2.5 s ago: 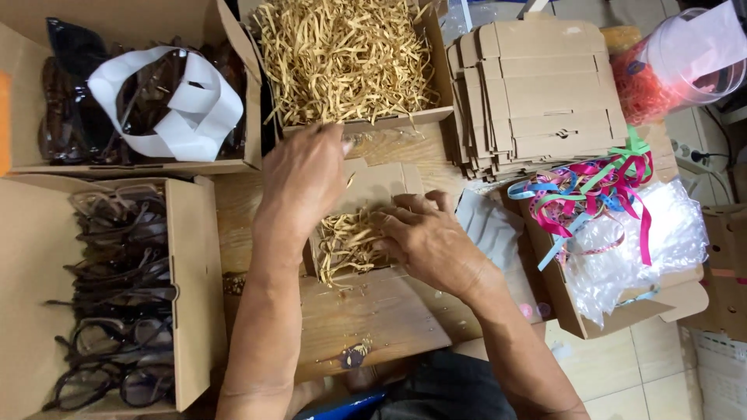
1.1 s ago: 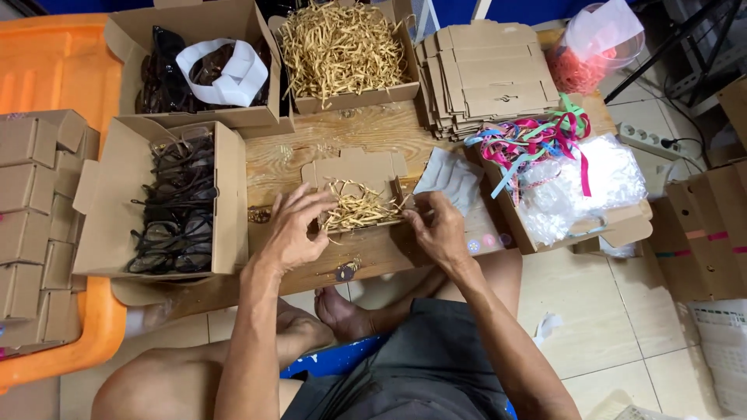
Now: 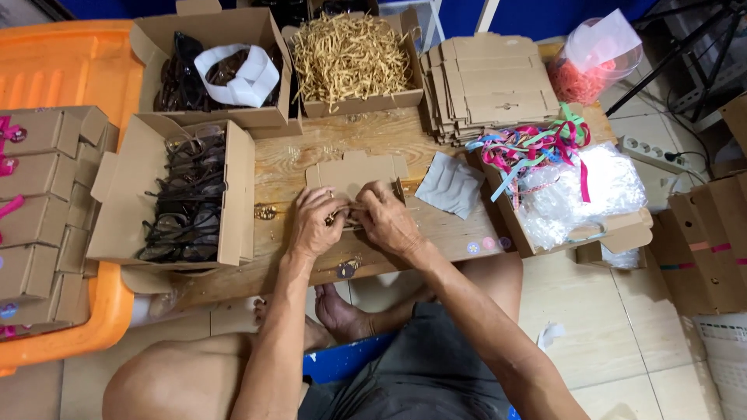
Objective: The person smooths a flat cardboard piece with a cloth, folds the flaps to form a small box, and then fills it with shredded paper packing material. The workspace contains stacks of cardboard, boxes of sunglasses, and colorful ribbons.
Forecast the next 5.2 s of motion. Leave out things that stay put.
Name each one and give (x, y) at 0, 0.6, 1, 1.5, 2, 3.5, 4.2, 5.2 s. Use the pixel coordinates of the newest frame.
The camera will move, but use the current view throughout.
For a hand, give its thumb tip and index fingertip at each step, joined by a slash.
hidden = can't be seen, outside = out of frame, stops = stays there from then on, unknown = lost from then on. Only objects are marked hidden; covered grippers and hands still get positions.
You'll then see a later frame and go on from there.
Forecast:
bunch of tan shredded paper: (351, 216) (356, 218) (357, 214) (360, 217) (357, 215) (365, 214) (363, 213) (370, 212)
left hand: (344, 213)/(347, 207) (345, 217)/(353, 207) (339, 214)/(347, 213) (352, 215)/(349, 216) (343, 214)/(352, 213) (360, 221)/(352, 223) (356, 214)/(345, 219) (355, 220)/(355, 213)
right hand: (359, 211)/(360, 203) (361, 235)/(366, 209) (361, 226)/(377, 219) (363, 226)/(375, 215) (365, 224)/(376, 221) (370, 222)/(385, 217) (368, 222)/(384, 219) (367, 220)/(381, 198)

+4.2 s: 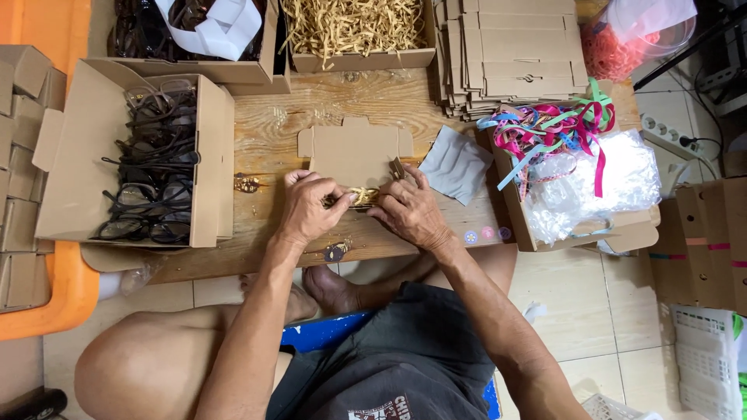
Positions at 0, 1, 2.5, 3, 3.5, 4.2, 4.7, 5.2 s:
left hand: (353, 196)/(340, 201) (352, 202)/(351, 194) (354, 208)/(366, 195) (357, 210)/(368, 193) (323, 191)/(324, 184) (339, 189)/(343, 192) (339, 190)/(344, 189) (340, 186)/(341, 185)
right hand: (366, 208)/(384, 204) (365, 206)/(383, 182) (374, 215)/(386, 201) (370, 207)/(382, 203) (369, 205)/(374, 202) (371, 204)/(372, 204) (369, 204)/(369, 202) (370, 199)/(366, 188)

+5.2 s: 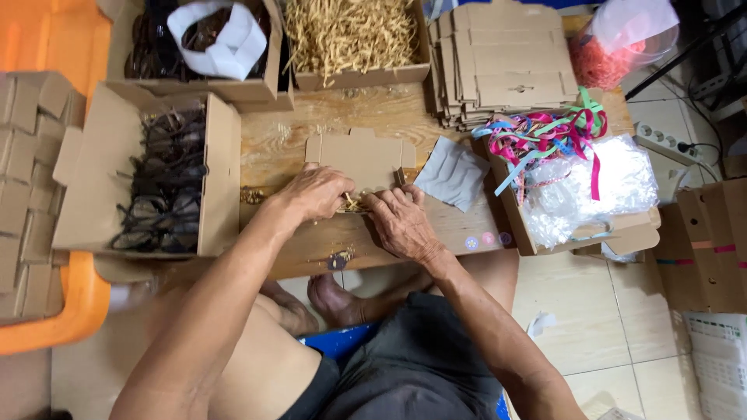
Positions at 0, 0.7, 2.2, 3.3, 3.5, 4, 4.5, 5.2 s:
small cardboard box with hinged lid: (361, 174) (354, 146) stops
bunch of tan shredded paper: (354, 203) (340, 175) (348, 173) (352, 174) stops
left hand: (340, 199)/(341, 199) (310, 199)/(324, 163) (332, 174)/(334, 176) (337, 180)/(337, 175) (335, 174)/(335, 170) (336, 188)/(337, 176) (332, 173)/(336, 158) (341, 197)/(343, 190)
right hand: (368, 210)/(364, 200) (371, 179)/(363, 178) stops

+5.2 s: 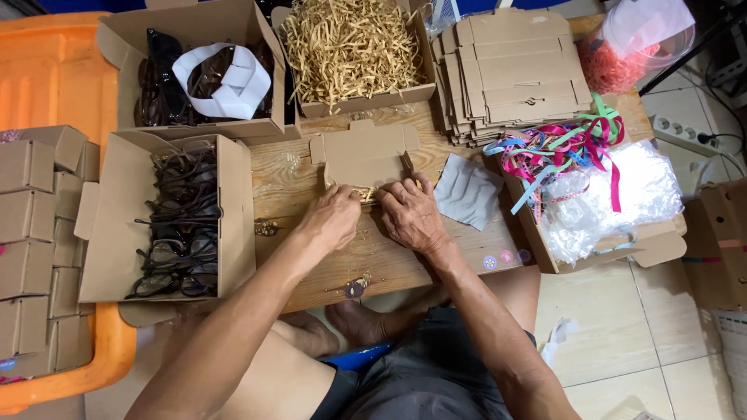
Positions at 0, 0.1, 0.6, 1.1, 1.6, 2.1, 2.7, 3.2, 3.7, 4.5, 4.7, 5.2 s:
bunch of tan shredded paper: (364, 194) (368, 199) (368, 199) (374, 196) (374, 197) (373, 200) (374, 199) (373, 199) (379, 201) (371, 199) (384, 202) (384, 203)
left hand: (352, 215)/(353, 208) (347, 209)/(357, 201) (349, 202)/(353, 199) (354, 223)/(360, 206) (353, 217)/(365, 206) (352, 214)/(368, 203) (345, 220)/(367, 204) (346, 217)/(366, 204) (346, 218)/(366, 205) (341, 219)/(387, 200) (343, 219)/(381, 207) (343, 220)/(378, 212)
right hand: (382, 203)/(378, 197) (385, 205)/(380, 194) (379, 202)/(381, 203) (377, 201)/(390, 197) (380, 205)/(385, 202) (379, 203)/(378, 202) (385, 208)/(379, 196) (386, 212)/(391, 205) (389, 210)/(392, 208) (390, 210)/(387, 209) (390, 212)/(393, 203) (395, 213)/(403, 210)

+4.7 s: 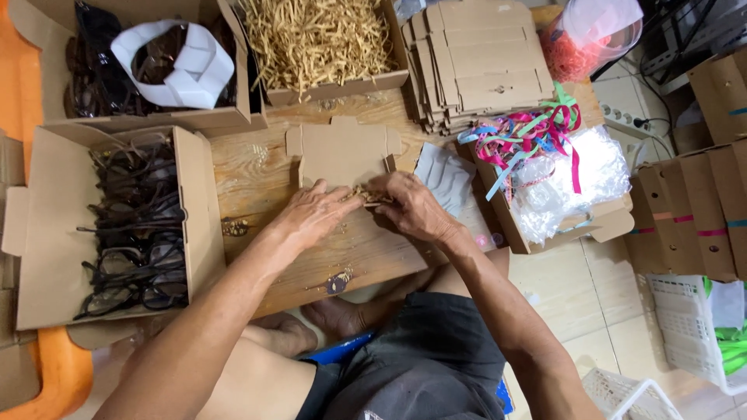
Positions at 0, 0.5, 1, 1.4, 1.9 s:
left hand: (321, 215)/(361, 200) (322, 216)/(359, 205) (326, 212)/(354, 203) (318, 220)/(343, 196) (317, 204)/(340, 196)
right hand: (373, 206)/(376, 197) (378, 206)/(387, 203) (377, 204)/(363, 180) (376, 201)/(379, 202) (373, 209)/(381, 202)

